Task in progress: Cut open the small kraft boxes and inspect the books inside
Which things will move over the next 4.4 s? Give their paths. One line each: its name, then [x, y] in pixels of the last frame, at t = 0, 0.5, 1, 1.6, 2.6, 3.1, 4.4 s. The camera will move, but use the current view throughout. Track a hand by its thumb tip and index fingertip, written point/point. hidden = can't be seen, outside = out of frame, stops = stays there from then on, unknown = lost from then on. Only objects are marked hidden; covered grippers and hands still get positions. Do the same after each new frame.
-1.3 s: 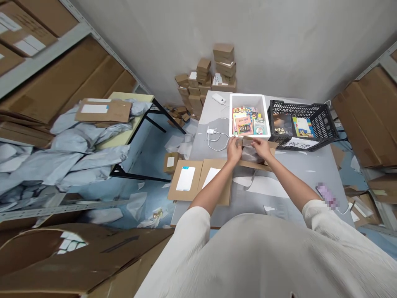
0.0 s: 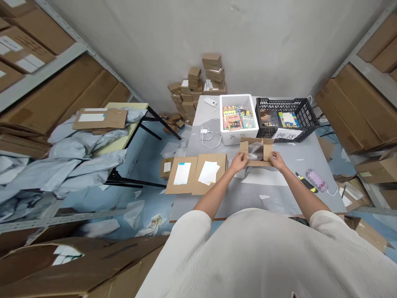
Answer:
open kraft box with plastic wrap inside: [256, 152] [257, 155] [258, 158] [222, 163] [179, 158] [138, 183] [167, 194]
taped kraft box with white labels: [210, 173] [210, 173] [210, 173] [210, 173] [210, 173] [216, 172] [242, 167]
left hand: [247, 158]/[246, 155] [248, 162]/[247, 161] [252, 177]/[250, 170] [239, 198]/[228, 185] [182, 206]/[172, 193] [145, 215]/[133, 200] [226, 192]/[229, 183]

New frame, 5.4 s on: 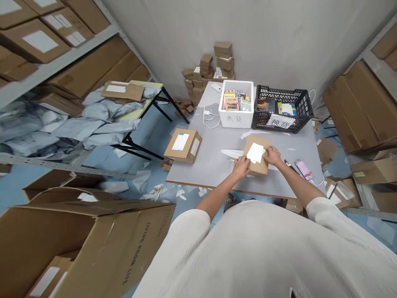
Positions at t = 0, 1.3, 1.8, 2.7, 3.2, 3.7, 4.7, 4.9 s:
left hand: [249, 169]/[251, 164] [241, 161]/[239, 151] [244, 148]/[239, 142] [242, 160]/[240, 147] [242, 151]/[236, 147] [241, 161]/[240, 154] [243, 156]/[240, 151] [243, 157]/[245, 151]
right hand: [265, 156]/[265, 151] [270, 162]/[273, 155] [281, 150]/[280, 150] [271, 161]/[277, 153] [278, 159]/[280, 152] [272, 165]/[277, 160] stops

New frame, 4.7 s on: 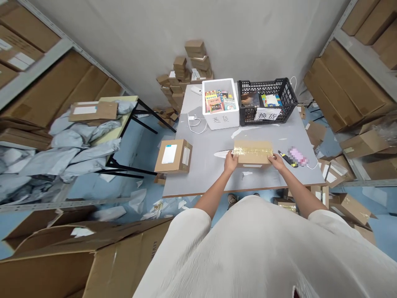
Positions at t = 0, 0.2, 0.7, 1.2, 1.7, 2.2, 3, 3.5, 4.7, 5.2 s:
taped kraft box with white labels: [252, 153] [252, 153] [248, 151] [231, 150] [218, 153] [241, 150] [256, 145] [243, 149] [253, 152] [252, 152]
left hand: [237, 156]/[232, 151] [237, 156]/[238, 150] [250, 159]/[254, 154] [222, 154]/[224, 147] [206, 157]/[208, 148] [228, 155]/[231, 148] [270, 151]/[268, 143] [229, 150]/[228, 144] [253, 162]/[253, 155] [252, 161]/[250, 154]
right hand: [267, 156]/[269, 155] [267, 156]/[268, 154] [265, 152]/[265, 149] [232, 152]/[235, 146] [227, 154]/[229, 146] [250, 153]/[252, 144] [275, 144]/[271, 137] [257, 155]/[256, 152] [282, 161]/[279, 157] [286, 163]/[286, 159]

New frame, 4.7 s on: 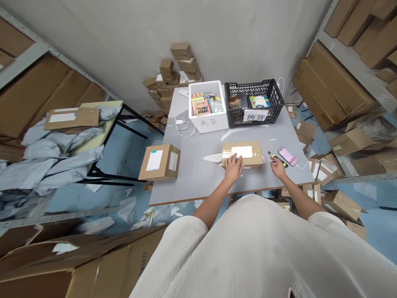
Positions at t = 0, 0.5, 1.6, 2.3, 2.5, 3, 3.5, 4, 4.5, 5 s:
black and yellow utility knife: [278, 159] [273, 158] [246, 151] [239, 153] [239, 153] [239, 152] [238, 152] [240, 150] [245, 151] [249, 152]
left hand: [242, 165]/[242, 157] [241, 164]/[240, 156] [229, 164]/[232, 159] [230, 165]/[232, 158] [230, 165]/[232, 159] [230, 164]/[232, 159] [229, 164]/[232, 158] [229, 164]/[231, 157] [233, 164]/[232, 155] [233, 164]/[232, 155]
right hand: [272, 162]/[269, 158] [277, 164]/[277, 160] [245, 153]/[244, 152] [237, 154]/[237, 153] [237, 154]/[237, 154] [237, 153]/[236, 153] [236, 153]/[237, 152] [240, 152]/[240, 152] [245, 152]/[245, 152] [249, 153]/[250, 153]

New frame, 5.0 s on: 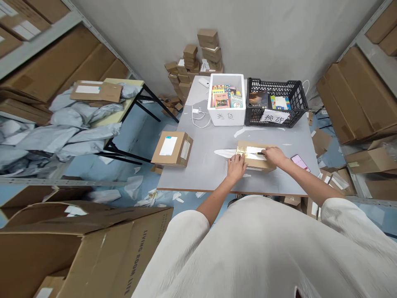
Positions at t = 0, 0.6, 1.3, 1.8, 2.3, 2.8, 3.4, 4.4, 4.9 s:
black and yellow utility knife: [261, 153] [281, 156] [293, 158] [290, 159] [288, 159] [280, 156] [287, 160] [285, 163] [282, 156]
left hand: [246, 163]/[245, 154] [246, 163]/[246, 154] [264, 171]/[268, 158] stops
right hand: [264, 155]/[263, 155] [285, 157]/[283, 158] [296, 160]/[293, 160] [292, 162]/[290, 162] [291, 161]/[288, 162] [284, 156]/[282, 158] [283, 163]/[288, 164] [281, 164]/[284, 167] [284, 159]/[285, 161]

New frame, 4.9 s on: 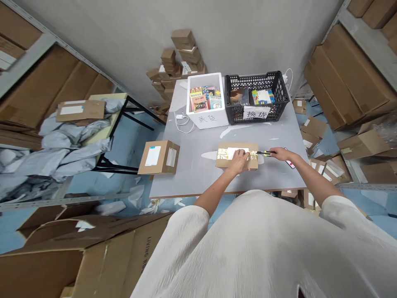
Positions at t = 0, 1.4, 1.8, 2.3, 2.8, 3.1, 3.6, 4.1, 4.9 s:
black and yellow utility knife: [267, 153] [265, 159] [267, 162] [267, 162] [265, 159] [265, 159] [267, 163] [271, 160] [266, 159]
left hand: [248, 170]/[249, 157] [247, 169]/[249, 157] [248, 170]/[249, 157] [248, 170]/[250, 154] [248, 169]/[252, 155] [248, 169]/[252, 155] [248, 168]/[251, 155] [251, 164]/[252, 148] [249, 153]/[250, 142]
right hand: [268, 155]/[270, 157] [264, 161]/[263, 161] [265, 163]/[264, 164] [265, 163]/[266, 164] [264, 161]/[264, 162] [264, 162]/[263, 162] [265, 166]/[265, 166] [269, 159]/[269, 160] [268, 162]/[264, 156]

